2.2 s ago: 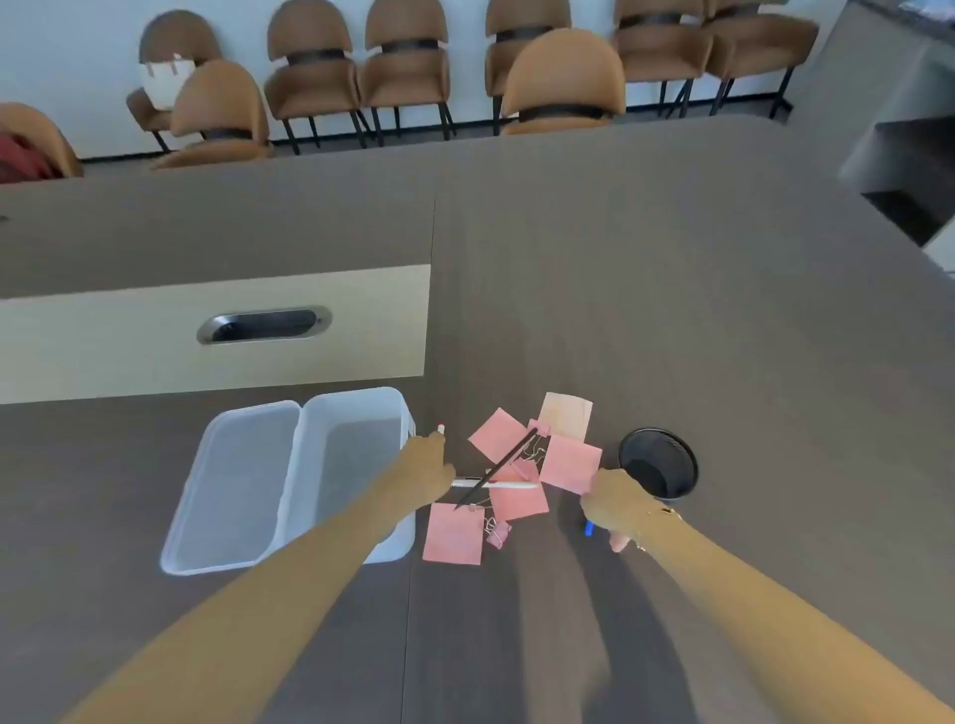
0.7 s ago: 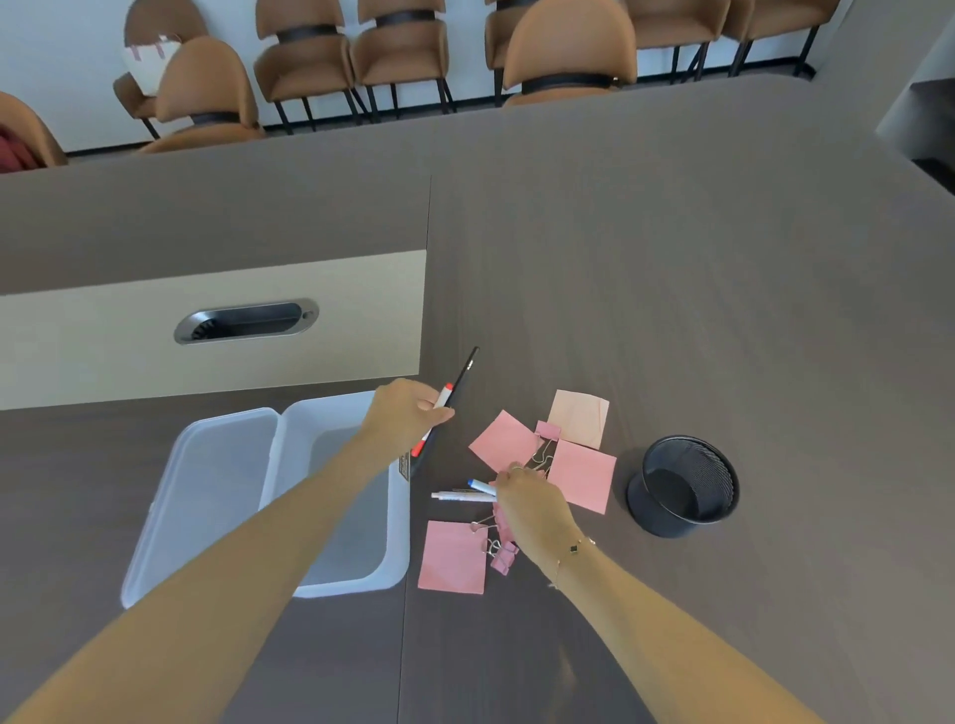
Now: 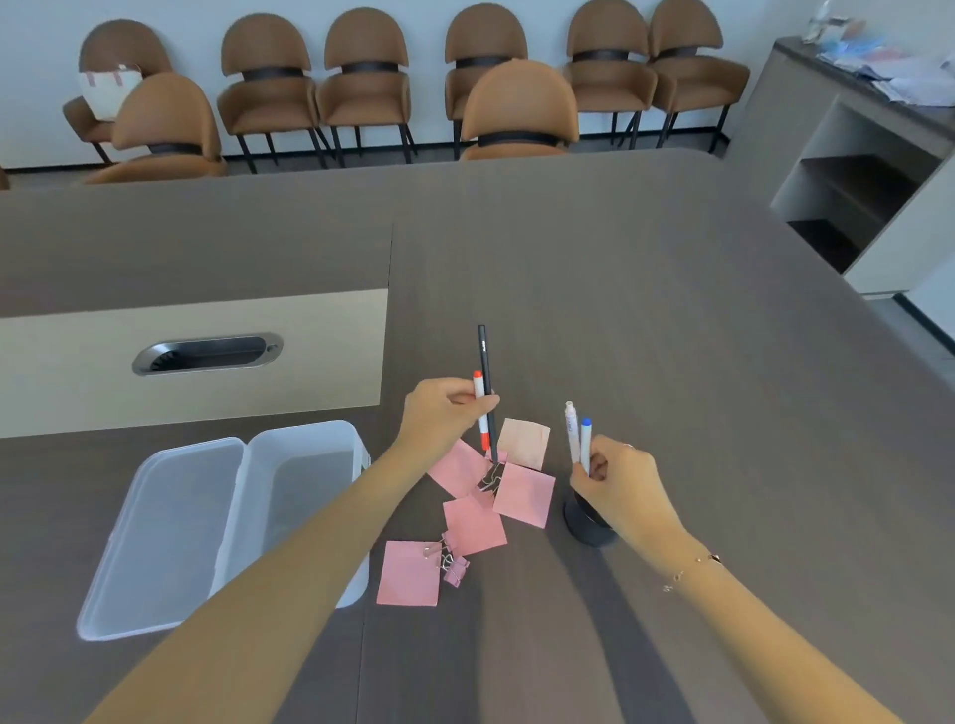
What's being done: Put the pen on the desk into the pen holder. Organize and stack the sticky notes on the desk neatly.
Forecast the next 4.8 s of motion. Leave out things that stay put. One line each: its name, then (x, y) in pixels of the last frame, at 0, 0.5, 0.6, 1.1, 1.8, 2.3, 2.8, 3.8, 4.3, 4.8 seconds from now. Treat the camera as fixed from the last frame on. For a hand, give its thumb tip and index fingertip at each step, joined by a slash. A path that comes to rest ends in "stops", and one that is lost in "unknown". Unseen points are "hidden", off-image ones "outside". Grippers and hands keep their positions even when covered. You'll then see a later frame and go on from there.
white marker with red cap: (482, 411) (602, 484) (595, 491) (575, 493) stops
thin black pen: (486, 385) (603, 461) stops
white pen: (571, 434) (616, 468) (609, 476) stops
white marker with blue cap: (586, 445) (628, 485) (620, 508) stops
pink sticky note: (458, 469) (458, 469) (458, 469) (466, 466) (434, 479) (417, 554) (419, 555) (448, 502) (442, 494) (472, 487)
pink sticky note: (524, 494) (524, 494) (524, 494) (524, 494) (513, 507) (508, 444) (510, 456) (501, 511) (488, 503) (477, 497)
pale peach sticky note: (522, 443) (522, 443) (522, 443) (522, 443) (522, 443) (521, 434) (519, 425) (509, 503) (492, 488) (476, 484)
pink sticky note: (409, 573) (409, 573) (409, 573) (409, 573) (409, 573) (409, 573) (406, 580) (449, 510) (443, 497) (469, 488)
salmon-pink sticky note: (475, 522) (475, 522) (475, 522) (475, 522) (475, 522) (475, 522) (475, 522) (471, 541) (452, 491) (466, 481)
left hand: (498, 396)/(494, 399) (615, 479)/(606, 483) (599, 474)/(595, 475) (458, 449)/(438, 440) (433, 486)/(424, 483) (401, 568)/(403, 524) (399, 575)/(397, 549) (460, 520)/(433, 517) (441, 503)/(453, 484) (452, 506)/(465, 480)
right hand: (589, 468)/(593, 479) (631, 487)/(638, 504) (639, 492)/(645, 502) (534, 528)/(528, 522) (533, 466)/(534, 456) (527, 426)/(530, 414) (519, 453)/(523, 438) (505, 518)/(498, 508) (489, 501)/(482, 488) (486, 497)/(478, 484)

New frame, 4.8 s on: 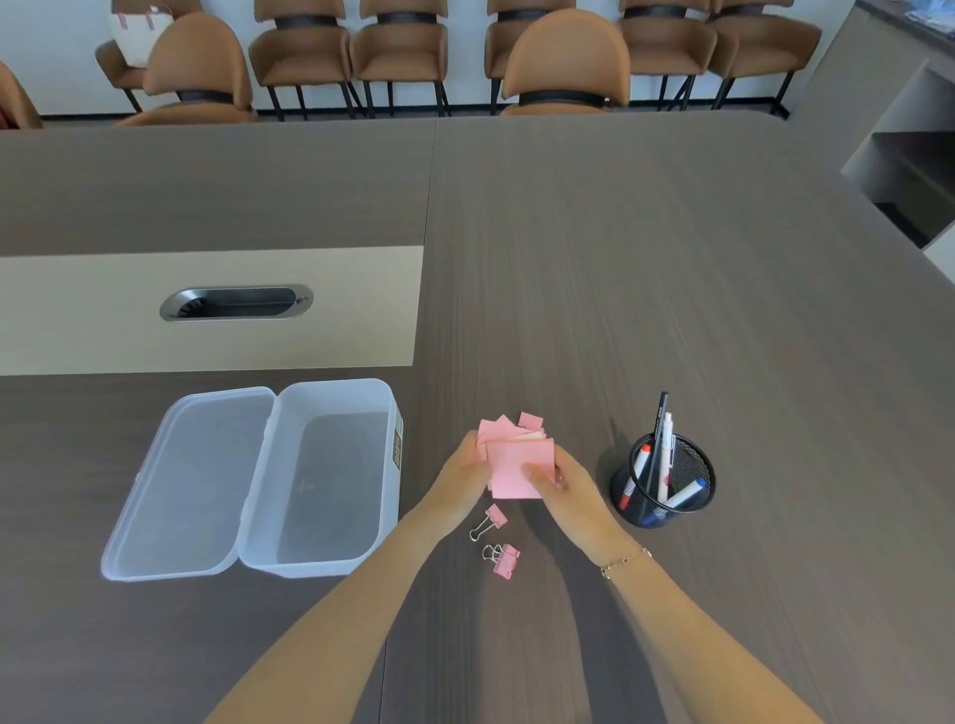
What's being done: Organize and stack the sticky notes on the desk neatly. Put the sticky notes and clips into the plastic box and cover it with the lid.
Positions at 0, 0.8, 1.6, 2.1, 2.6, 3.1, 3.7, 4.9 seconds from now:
pink sticky note: (513, 457) (554, 472) (551, 479) (453, 372) (356, 439) stops
pink sticky note: (521, 467) (553, 476) (551, 482) (453, 374) (357, 439) stops
pale peach sticky note: (518, 454) (553, 473) (550, 480) (453, 374) (359, 439) stops
pink sticky note: (513, 457) (553, 473) (550, 480) (453, 373) (359, 439) stops
salmon-pink sticky note: (510, 449) (553, 469) (550, 480) (453, 374) (360, 439) stops
pink binder clip: (509, 463) (509, 463) (509, 463) (509, 463) (509, 463) (509, 463) (506, 458) (482, 497)
left hand: (491, 476)/(504, 449) (523, 486)/(527, 462) (528, 486)/(522, 476) (433, 370)/(435, 368) (343, 436)/(351, 444) (414, 363)/(430, 351) (510, 463)/(508, 443) (504, 514)/(497, 508)
right hand: (529, 468)/(520, 454) (569, 486)/(561, 466) (567, 487)/(557, 473) (497, 407)/(491, 393) (544, 452)/(520, 441) (562, 436)/(538, 424) (556, 442)/(532, 415) (511, 561)/(517, 550)

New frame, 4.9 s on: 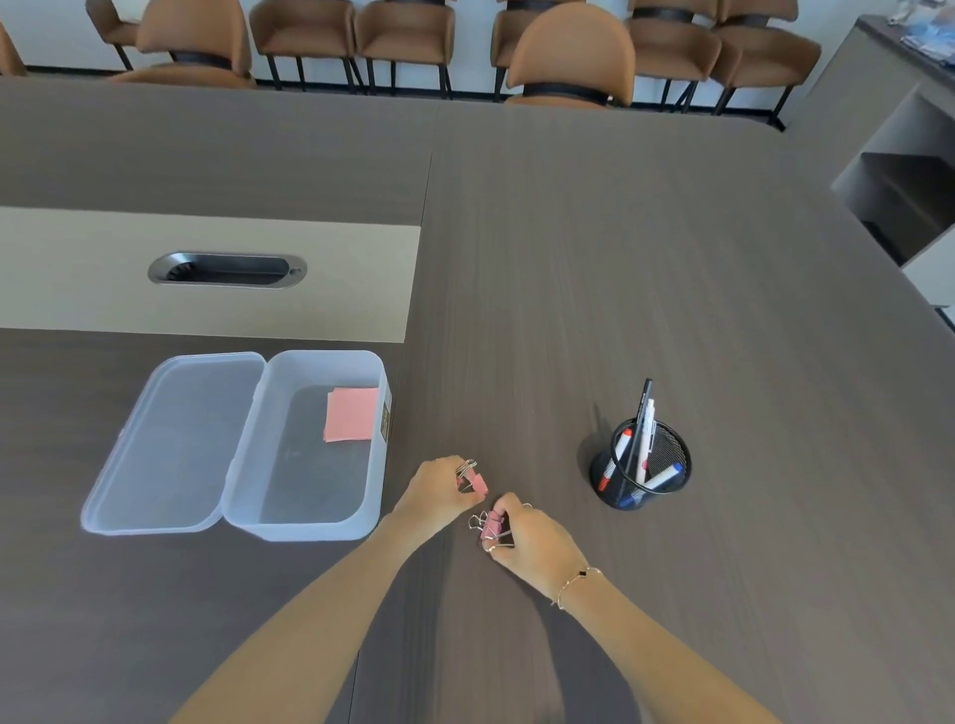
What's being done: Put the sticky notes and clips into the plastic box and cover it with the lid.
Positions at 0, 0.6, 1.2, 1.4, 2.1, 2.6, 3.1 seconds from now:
pink binder clip: hidden (334, 411) (329, 466) (331, 464) (331, 464) hidden hidden
pink binder clip: (466, 472) (285, 433) (264, 471) (257, 485) (257, 485) hidden hidden
pink binder clip: (477, 482) (291, 437) (285, 499) (285, 495) (285, 495) hidden hidden
pink binder clip: (491, 527) (333, 411) (312, 470) (309, 466) (309, 466) hidden hidden
translucent plastic box lid: (175, 440) (175, 440) (175, 440) (175, 440) (173, 400) (312, 421) (321, 420)
left hand: (486, 489)/(479, 484) (315, 445)/(307, 441) (310, 487)/(309, 470) (209, 385)/(224, 367) (102, 358)/(143, 382) (313, 383)/(272, 346) (343, 425)/(290, 355)
right hand: (490, 534)/(497, 524) (337, 421)/(349, 401) (342, 459)/(338, 428) (356, 420)/(370, 389) (385, 437)/(377, 432) (385, 397)/(384, 402) (380, 425)/(393, 383)

